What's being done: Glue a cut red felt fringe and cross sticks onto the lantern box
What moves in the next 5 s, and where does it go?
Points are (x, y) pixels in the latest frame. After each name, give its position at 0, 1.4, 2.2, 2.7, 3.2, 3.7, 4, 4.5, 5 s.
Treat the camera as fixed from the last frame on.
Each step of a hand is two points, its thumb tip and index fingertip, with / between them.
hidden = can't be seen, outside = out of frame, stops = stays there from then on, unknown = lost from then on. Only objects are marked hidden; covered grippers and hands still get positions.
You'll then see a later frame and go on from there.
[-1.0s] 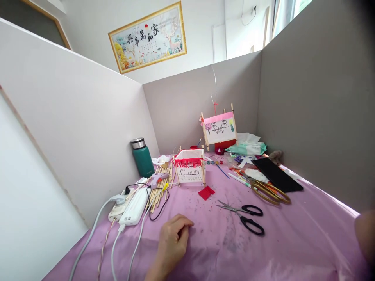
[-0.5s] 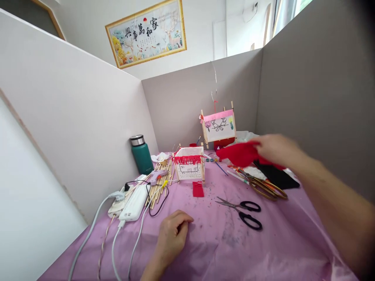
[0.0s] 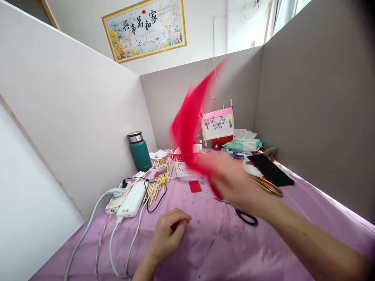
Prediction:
large red felt sheet: (189, 129) (194, 215) stops
small red felt fringe piece: (195, 187) hidden (209, 174) (205, 178) stops
right hand: (208, 183)/(196, 182) (224, 201)/(221, 195) (204, 181)/(206, 185) (204, 185)/(206, 187) (207, 181)/(209, 185) (205, 181)/(207, 185) (204, 182)/(205, 186) stops

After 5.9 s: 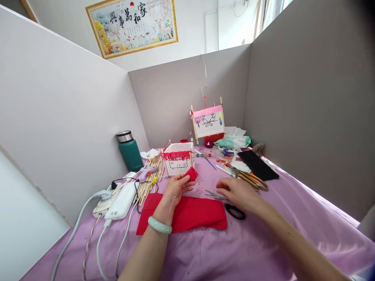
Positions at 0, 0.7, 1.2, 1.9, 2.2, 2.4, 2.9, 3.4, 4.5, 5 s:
black-handled scissors: (226, 201) (226, 180) (211, 188) (213, 188) (217, 185) (211, 192) (205, 184) (206, 186) stops
right hand: (217, 190)/(216, 191) (233, 189)/(226, 181) (213, 195)/(205, 186) (220, 193)/(211, 185) (220, 193)/(213, 182) (214, 203)/(208, 189) (208, 195)/(201, 185) (205, 197)/(201, 185) (206, 196)/(201, 187) (206, 196)/(201, 189)

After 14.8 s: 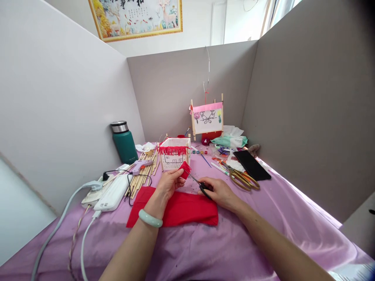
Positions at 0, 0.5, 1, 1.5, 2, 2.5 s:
black-handled scissors: (199, 183) (199, 183) (200, 184) (200, 184) (200, 184) (205, 177)
right hand: (199, 191)/(196, 185) (200, 190)/(196, 184) (200, 190)/(196, 184) (200, 191)/(196, 184) (201, 191)/(197, 185) (210, 181)/(205, 178)

